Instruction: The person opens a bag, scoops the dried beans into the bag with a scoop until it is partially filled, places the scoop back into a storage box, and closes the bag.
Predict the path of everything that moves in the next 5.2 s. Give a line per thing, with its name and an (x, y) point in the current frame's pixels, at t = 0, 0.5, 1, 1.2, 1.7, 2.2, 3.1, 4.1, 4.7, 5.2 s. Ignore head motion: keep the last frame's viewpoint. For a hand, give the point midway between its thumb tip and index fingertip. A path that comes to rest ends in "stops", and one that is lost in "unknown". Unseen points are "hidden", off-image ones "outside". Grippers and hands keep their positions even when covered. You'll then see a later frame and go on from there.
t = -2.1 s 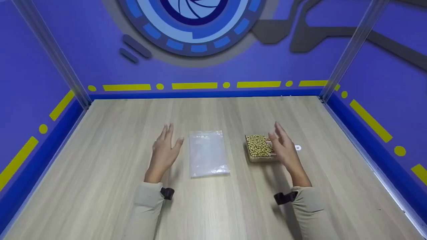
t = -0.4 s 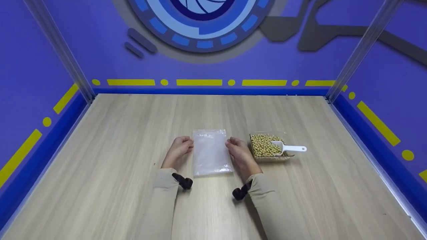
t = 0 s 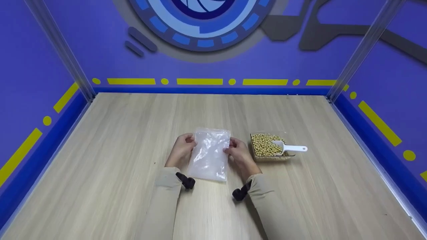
left hand: (196, 141) (199, 140) (201, 137) (202, 136) (206, 135) (209, 135) (219, 137) (228, 147) (226, 149) (225, 150)
right hand: (228, 147) (230, 150) (230, 147) (232, 142) (240, 138) (235, 146) (235, 146) (233, 148) stops

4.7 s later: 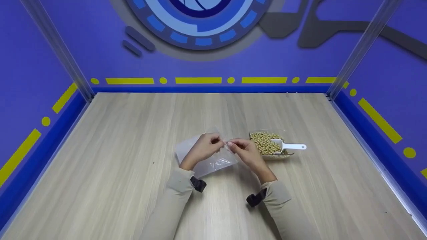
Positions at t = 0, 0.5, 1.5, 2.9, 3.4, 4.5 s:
left hand: (224, 148) (224, 149) (223, 151) (219, 157) (216, 160) (218, 152)
right hand: (230, 146) (229, 148) (230, 148) (236, 143) (237, 142) (239, 141)

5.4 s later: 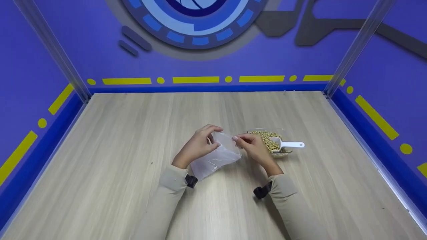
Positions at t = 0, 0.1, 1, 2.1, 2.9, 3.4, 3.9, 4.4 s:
clear plastic zip bag: (214, 157) (214, 157) (213, 162) (210, 164) stops
right hand: (236, 142) (236, 142) (237, 142) (257, 139) (286, 147) (284, 150) (283, 152) (282, 148)

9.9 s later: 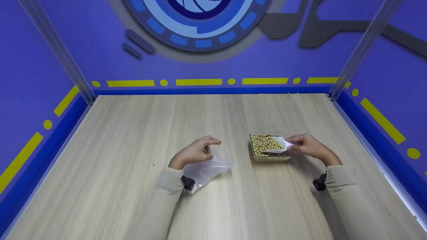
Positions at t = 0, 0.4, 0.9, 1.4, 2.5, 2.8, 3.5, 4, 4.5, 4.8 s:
white plastic scoop: (280, 144) (279, 144) (278, 144) (278, 143) (266, 139) (257, 140) (242, 144) stops
scoopful of dried beans: (270, 143) (269, 143) (270, 143) (270, 142) (259, 140) (251, 141) (236, 145) stops
right hand: (287, 147) (286, 147) (286, 148) (287, 147) (276, 143) (268, 144) (254, 145) stops

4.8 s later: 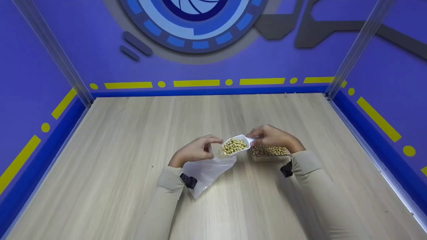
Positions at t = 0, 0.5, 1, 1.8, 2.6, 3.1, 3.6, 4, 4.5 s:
white plastic scoop: (239, 144) (239, 144) (239, 144) (239, 145) (237, 145) (237, 145) (237, 145) (239, 145) (250, 140)
scoopful of dried beans: (234, 147) (234, 147) (234, 148) (234, 149) (232, 150) (203, 186) stops
right hand: (250, 145) (251, 146) (251, 146) (251, 145) (249, 144) (249, 144) (248, 144) (251, 143) (262, 140)

